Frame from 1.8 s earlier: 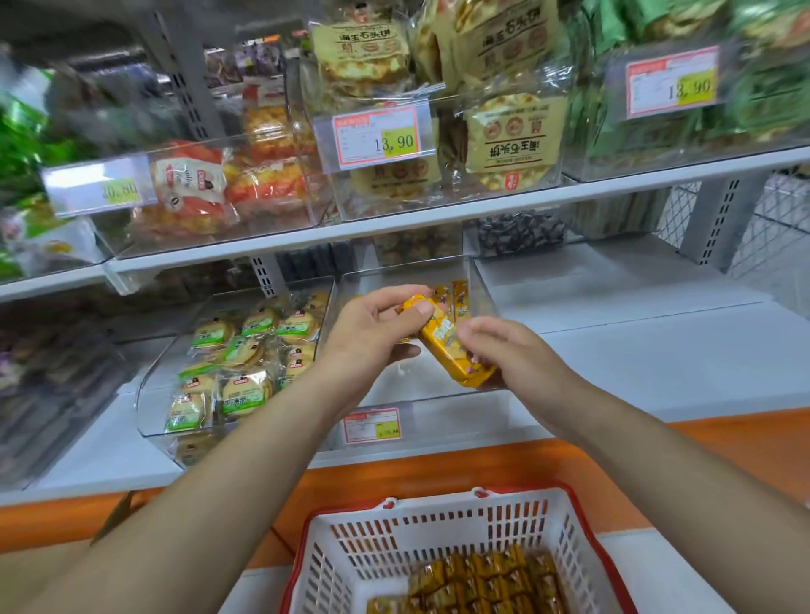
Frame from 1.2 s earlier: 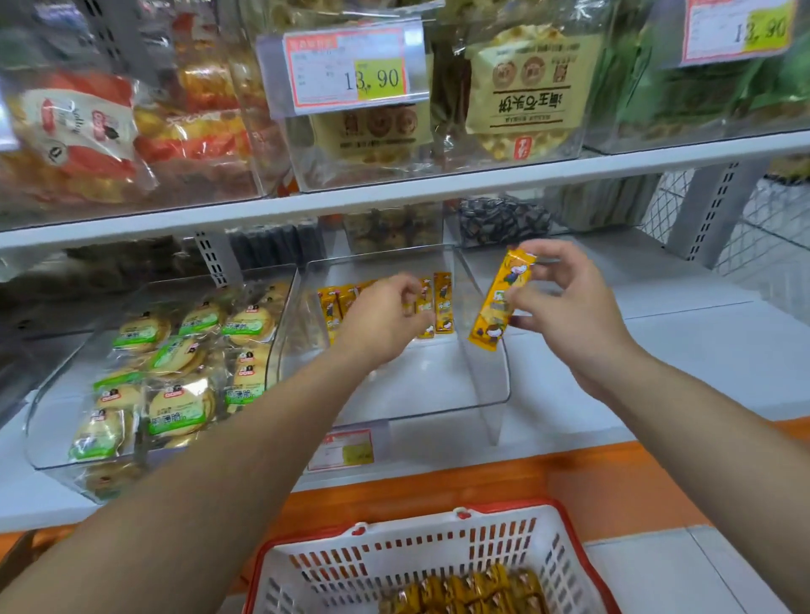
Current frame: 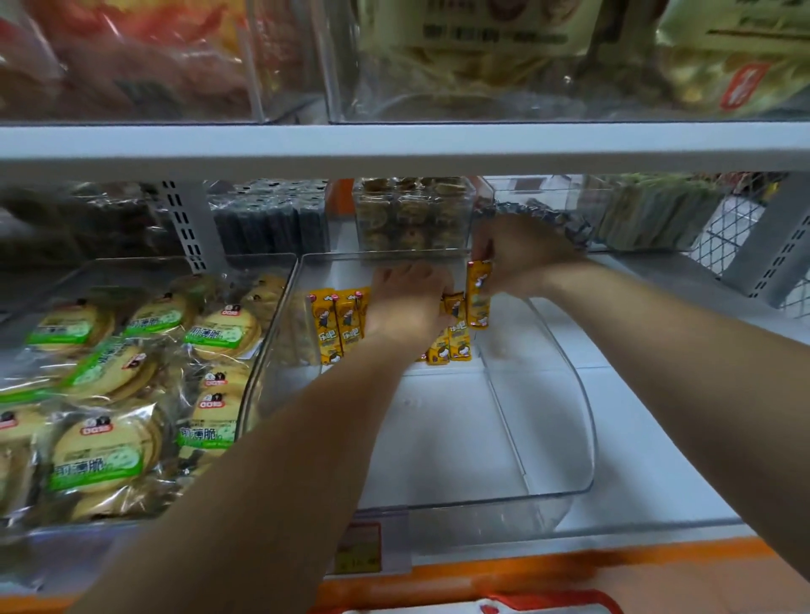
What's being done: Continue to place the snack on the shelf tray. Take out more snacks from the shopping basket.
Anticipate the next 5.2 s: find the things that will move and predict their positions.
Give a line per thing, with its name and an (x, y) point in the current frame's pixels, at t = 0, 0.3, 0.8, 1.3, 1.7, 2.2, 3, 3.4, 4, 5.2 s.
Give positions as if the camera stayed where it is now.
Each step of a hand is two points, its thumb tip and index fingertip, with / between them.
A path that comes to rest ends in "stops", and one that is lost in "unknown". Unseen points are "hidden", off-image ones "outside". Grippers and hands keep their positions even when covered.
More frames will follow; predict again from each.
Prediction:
yellow snack packet: (478, 294) (476, 309) (492, 310) (492, 310) (482, 327) (477, 321) stops
left hand: (452, 314)/(443, 288) (454, 312)/(442, 284) (456, 361)/(447, 336) (462, 343)/(456, 328) (471, 316)/(467, 285) (472, 331)/(461, 299) outside outside outside outside
right hand: (489, 292)/(475, 266) (472, 297)/(470, 276) (497, 367)/(511, 318) (496, 370)/(517, 301) (495, 374)/(516, 311) (502, 378)/(524, 320) outside outside outside outside

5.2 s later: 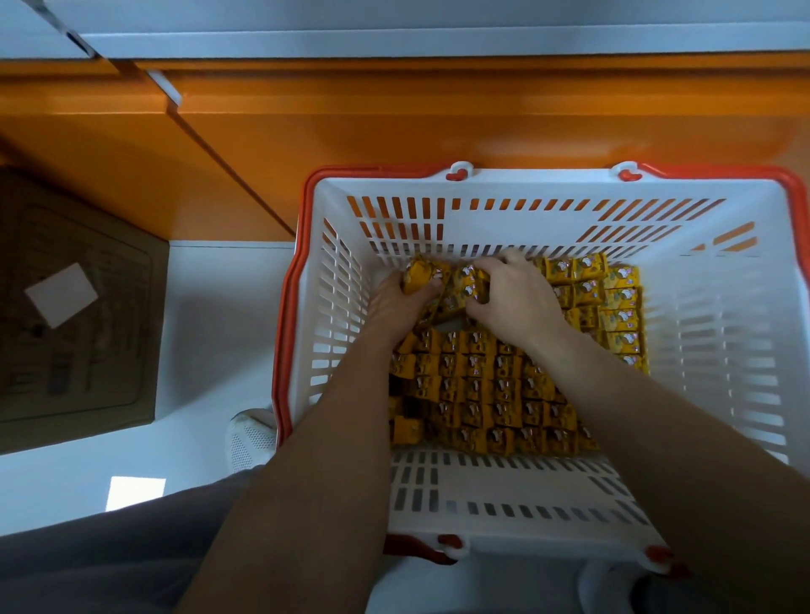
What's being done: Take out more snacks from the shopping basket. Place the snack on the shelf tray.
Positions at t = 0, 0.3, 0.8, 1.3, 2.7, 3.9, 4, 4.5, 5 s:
yellow snack packet: (468, 286) (468, 289) (460, 302) (483, 293) hidden outside outside outside hidden
left hand: (439, 274)/(422, 275) (441, 279)/(423, 284) (440, 282)/(425, 286) (445, 276)/(412, 261) unknown
right hand: (463, 299)/(473, 258) (459, 312)/(469, 266) (461, 317)/(458, 287) (477, 304)/(472, 281) unknown

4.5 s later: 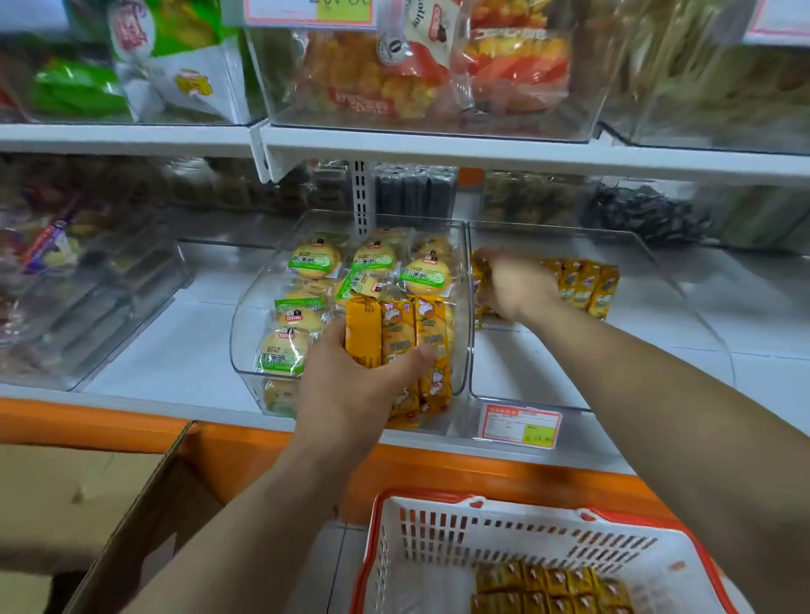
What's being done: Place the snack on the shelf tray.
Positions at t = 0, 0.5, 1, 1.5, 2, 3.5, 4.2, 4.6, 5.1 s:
yellow snack packet: (433, 354) (520, 392) (609, 398) (579, 445) (541, 300) (497, 302) stops
yellow snack packet: (399, 354) (468, 383) (492, 406) (499, 397) (440, 356) (565, 448) (553, 396) (534, 306) (513, 302)
yellow snack packet: (363, 335) (431, 358) (452, 390) (460, 378) (403, 335) (541, 428) (475, 384) (436, 341) (428, 337)
left hand: (431, 345)/(403, 330) (512, 379)/(489, 360) (546, 406)/(518, 394) (542, 399)/(521, 380) (469, 352)/(449, 340) (591, 476)/(582, 437) (514, 392)/(503, 383) (466, 350)/(449, 325) (451, 343)/(437, 322)
right hand: (479, 293)/(478, 256) (555, 372)/(544, 333) (661, 403)/(667, 376) (556, 445)/(551, 351) (533, 310)/(547, 272) (579, 404)/(564, 368) (552, 383)/(554, 316) (529, 308)/(542, 275) (516, 297)/(523, 266)

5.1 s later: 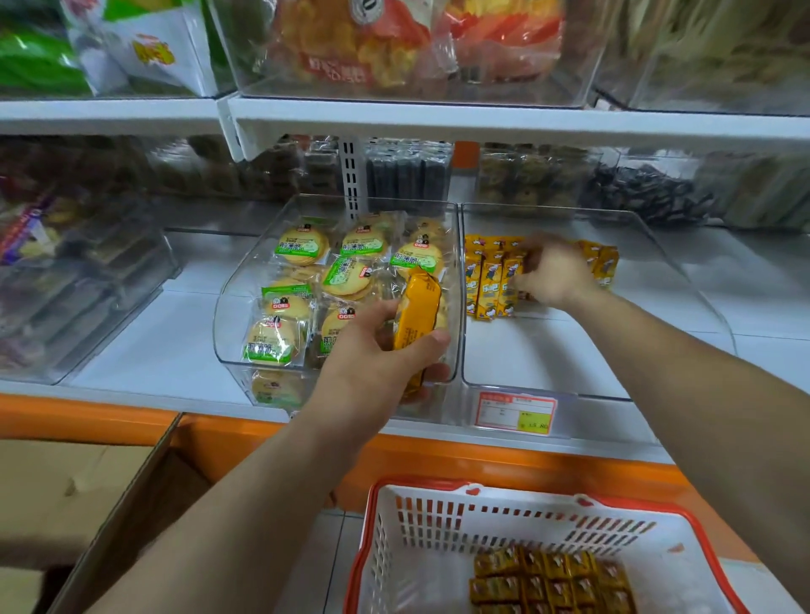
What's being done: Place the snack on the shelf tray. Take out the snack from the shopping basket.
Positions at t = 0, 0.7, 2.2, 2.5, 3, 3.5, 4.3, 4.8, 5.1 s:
yellow snack packet: (416, 323) (575, 428) (532, 287) (530, 287) (556, 302) stops
bunch of yellow snack packets: hidden hidden hidden hidden hidden hidden hidden outside (464, 605)
left hand: (441, 328)/(427, 307) (610, 481)/(593, 427) (506, 370)/(457, 312) (505, 369)/(456, 308) (556, 553)/(526, 497) outside/(429, 597) (442, 607)/(453, 603) outside/(454, 613) (479, 599)/(468, 576)
right hand: (512, 281)/(519, 249) (602, 380)/(592, 410) (536, 277)/(543, 252) (536, 269)/(548, 247) (612, 514)/(616, 509) outside outside outside (534, 569)/(531, 591)

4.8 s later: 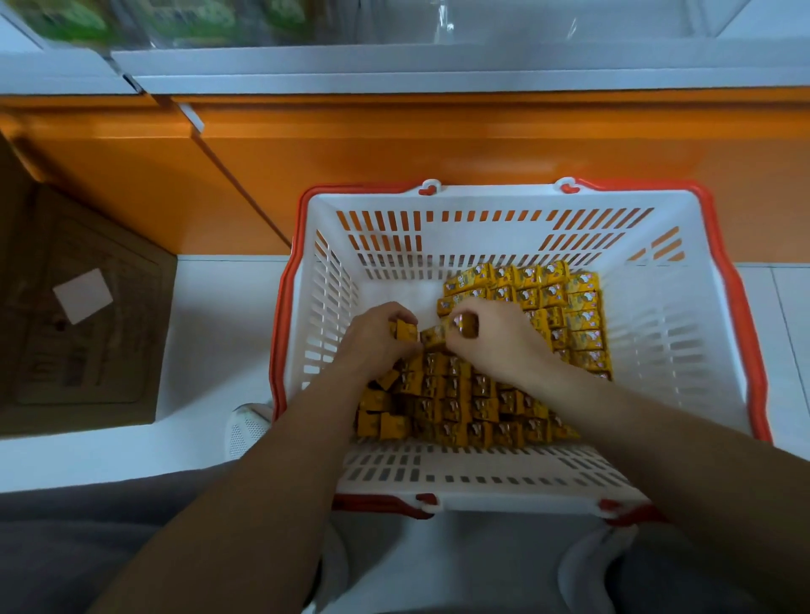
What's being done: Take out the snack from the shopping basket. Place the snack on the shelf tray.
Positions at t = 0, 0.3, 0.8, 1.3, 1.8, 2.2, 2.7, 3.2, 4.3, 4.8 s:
yellow snack packet: (437, 335) (476, 309) outside (753, 243) (736, 106) (616, 98) outside outside hidden outside
yellow snack packet: hidden (501, 320) outside (760, 279) (734, 179) (642, 176) (699, 99) (632, 105) outside outside
bunch of yellow snack packets: (404, 333) (419, 307) (507, 357) (496, 37) outside outside outside outside outside outside
left hand: (420, 342)/(415, 322) (434, 300)/(424, 283) (582, 248)/(568, 196) outside outside outside outside (606, 55)/(563, 1) outside outside
right hand: (447, 328)/(447, 318) (494, 262)/(489, 285) (632, 372)/(706, 349) (602, 112)/(625, 114) outside outside outside outside unknown

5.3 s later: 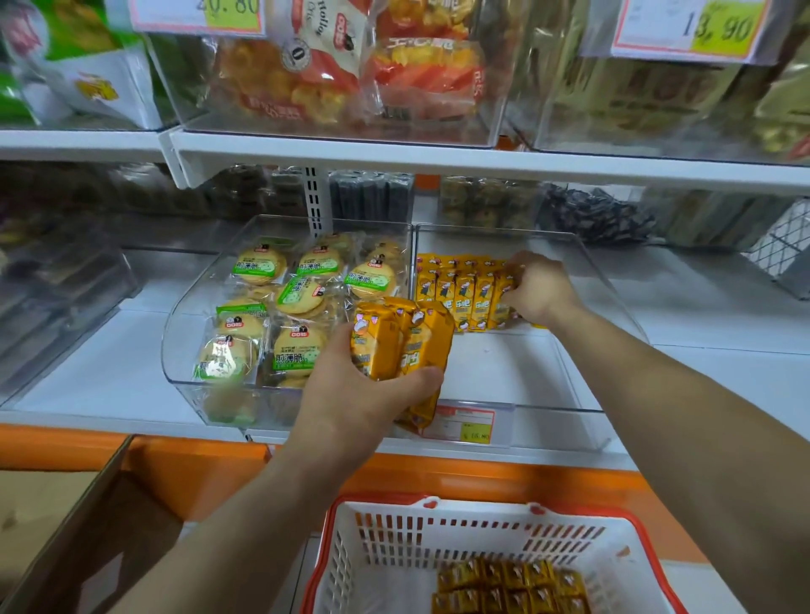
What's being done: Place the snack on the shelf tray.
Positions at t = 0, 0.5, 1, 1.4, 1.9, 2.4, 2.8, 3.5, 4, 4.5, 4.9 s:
yellow snack packet: (428, 358) (473, 392) (538, 419) (540, 384) (536, 366) (509, 298) (507, 299) (500, 311) (501, 312) (505, 317) (523, 309)
bunch of yellow snack packets: (381, 349) (426, 378) (479, 407) (433, 379) (415, 356) (394, 352) (411, 358) (414, 358) stops
left hand: (437, 368)/(397, 329) (487, 408)/(445, 366) (552, 441)/(505, 390) (489, 391)/(462, 368) (463, 358)/(436, 339) (425, 345)/(414, 338) (437, 350)/(430, 342) (440, 352)/(433, 344) (445, 353)/(438, 343) (449, 349)/(437, 341) (441, 367)/(435, 351)
right hand: (512, 294)/(506, 270) (537, 385)/(528, 361) (536, 386)/(535, 352) (553, 381)/(574, 370) (530, 372)/(526, 308) (511, 296)/(516, 265) (508, 290)/(515, 264) (495, 311)/(501, 275) (500, 301)/(497, 274) (503, 304)/(509, 279) (528, 297)/(529, 275)

